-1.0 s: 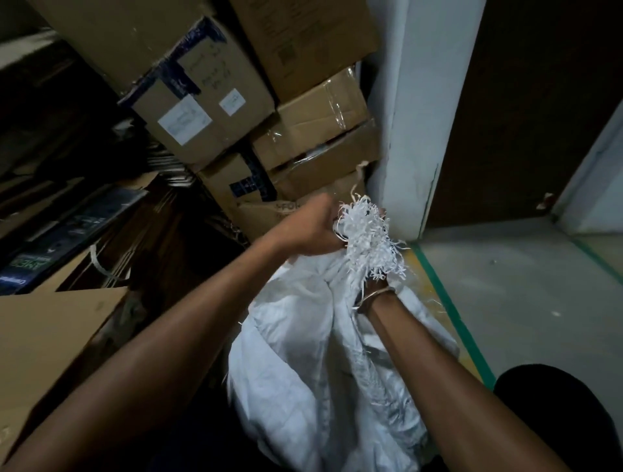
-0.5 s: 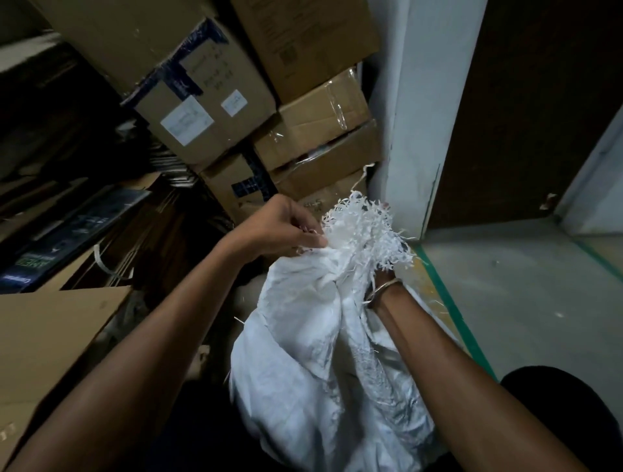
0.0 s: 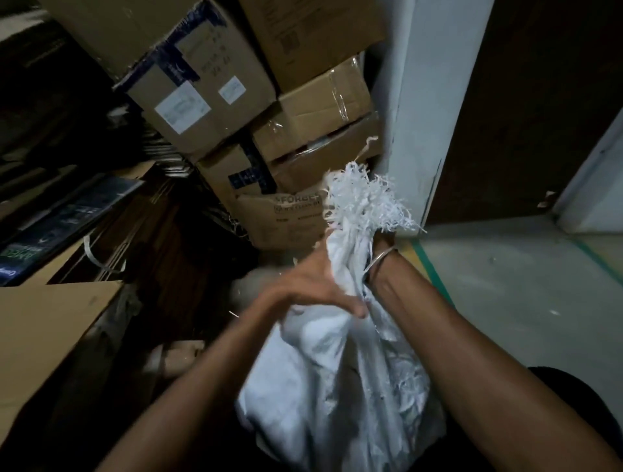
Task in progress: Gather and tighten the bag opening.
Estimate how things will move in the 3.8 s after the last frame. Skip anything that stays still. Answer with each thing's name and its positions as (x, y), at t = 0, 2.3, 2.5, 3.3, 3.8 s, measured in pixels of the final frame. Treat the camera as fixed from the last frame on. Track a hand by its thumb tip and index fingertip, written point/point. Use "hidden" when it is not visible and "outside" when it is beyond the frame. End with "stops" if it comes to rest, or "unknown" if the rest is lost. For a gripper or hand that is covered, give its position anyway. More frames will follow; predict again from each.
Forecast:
white woven sack with frayed opening: (341, 346) (329, 339) (329, 341) (341, 345) (340, 341)
left hand: (368, 311)/(350, 225) (358, 329)/(343, 308) (365, 330)/(336, 280) (367, 347)/(348, 301) (351, 305)/(345, 299)

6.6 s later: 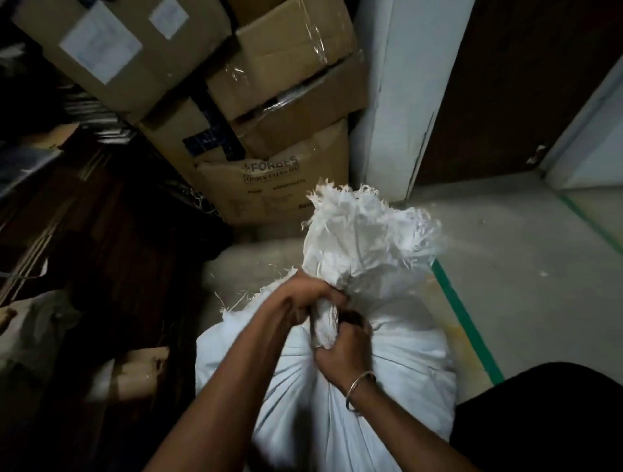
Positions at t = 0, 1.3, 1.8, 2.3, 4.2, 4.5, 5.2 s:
white woven sack with frayed opening: (326, 355) (330, 359) (326, 368) (331, 363) hidden hidden (328, 384)
left hand: (351, 310)/(344, 291) (306, 224)/(305, 221) (390, 318)/(304, 318) (365, 339)/(369, 338) unknown
right hand: (317, 334)/(322, 331) (323, 351)/(323, 336) unknown

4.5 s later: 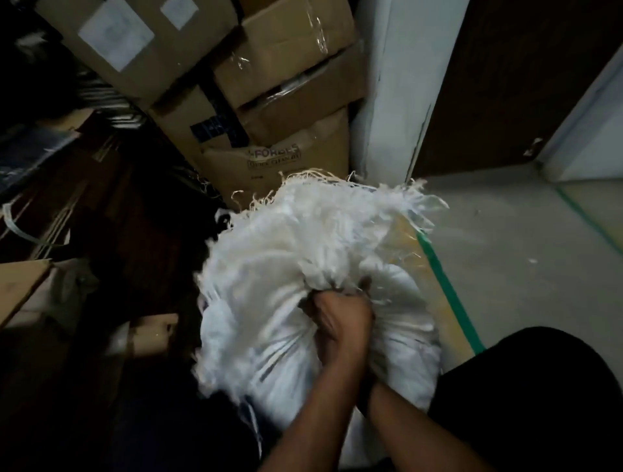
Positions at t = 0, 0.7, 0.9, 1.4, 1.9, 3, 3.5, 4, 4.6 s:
white woven sack with frayed opening: hidden (316, 341) (309, 334) (310, 327) (315, 329) (313, 337) (300, 366) (308, 368) (307, 370)

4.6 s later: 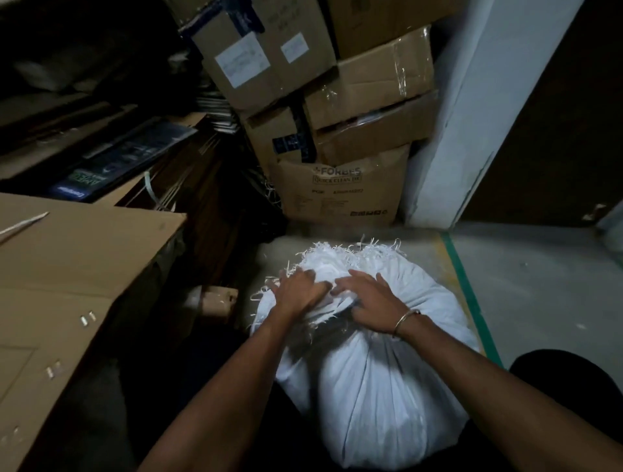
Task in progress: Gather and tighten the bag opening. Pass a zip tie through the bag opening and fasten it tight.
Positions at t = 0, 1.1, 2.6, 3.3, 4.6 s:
white woven sack with frayed opening: (362, 346) (348, 370) (384, 349) (370, 327) (372, 330)
white plastic zip tie: (18, 227) (18, 227) (360, 209) (417, 336) (456, 280)
left hand: (327, 283)/(315, 286) (214, 219)/(207, 223) (404, 263)/(382, 291) (369, 288)/(374, 290) (391, 287)/(373, 283)
right hand: (355, 311)/(332, 294) (234, 233)/(226, 231) (374, 213)/(369, 213) (404, 292)/(391, 286) (398, 284)/(394, 276)

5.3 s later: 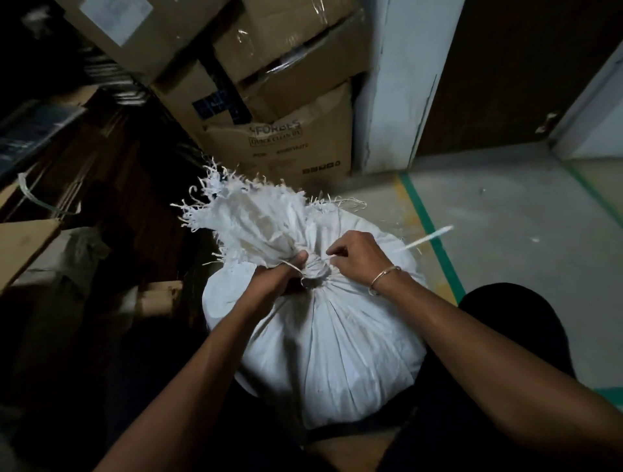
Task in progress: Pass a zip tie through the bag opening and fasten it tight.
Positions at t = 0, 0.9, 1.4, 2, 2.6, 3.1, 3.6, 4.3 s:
white plastic zip tie: (407, 246) (420, 249) (332, 271) (334, 260) (344, 256) (342, 251) (346, 239) (323, 230)
left hand: (307, 257)/(305, 260) (338, 326)/(303, 352) (320, 279)/(329, 268) (324, 273)/(323, 271) (333, 265)/(329, 269) (326, 266)/(326, 271) (321, 264)/(326, 263) (314, 239)/(326, 238)
right hand: (337, 261)/(329, 259) (334, 275)/(327, 257) (325, 285)/(332, 215) (326, 276)/(384, 220) (328, 278)/(407, 258) (337, 282)/(340, 261) (333, 275)/(349, 263) (347, 274)/(348, 260)

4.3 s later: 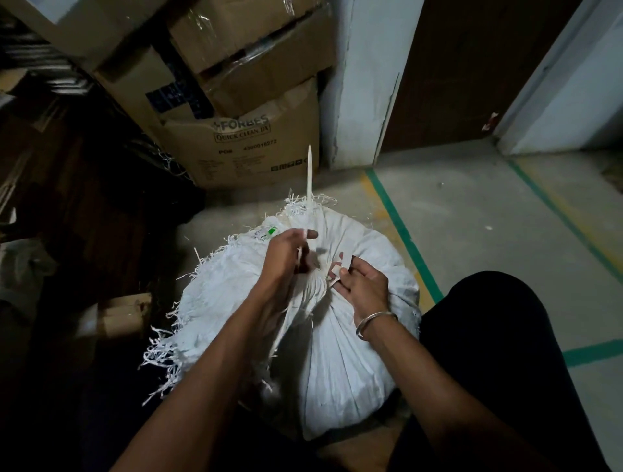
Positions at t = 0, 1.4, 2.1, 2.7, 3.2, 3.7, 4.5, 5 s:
white woven sack with frayed opening: (302, 311) (306, 318) (302, 315) (297, 310) (297, 304) (304, 305) (310, 305) (313, 304)
white plastic zip tie: (311, 229) (267, 246) (418, 242) (422, 255) (426, 267) (417, 264) (421, 254) (336, 277)
left hand: (303, 239)/(316, 238) (324, 290)/(310, 285) (296, 291)/(300, 283) (289, 291)/(295, 284) (263, 273)/(255, 276) (284, 291)/(275, 295) (302, 307)/(312, 305) (322, 279)/(314, 274)
right hand: (339, 273)/(338, 258) (334, 280)/(330, 268) (400, 152)/(393, 149) (298, 248)/(289, 251) (299, 253)/(298, 259) (304, 261)/(303, 266) (332, 268)/(321, 268) (353, 272)/(347, 273)

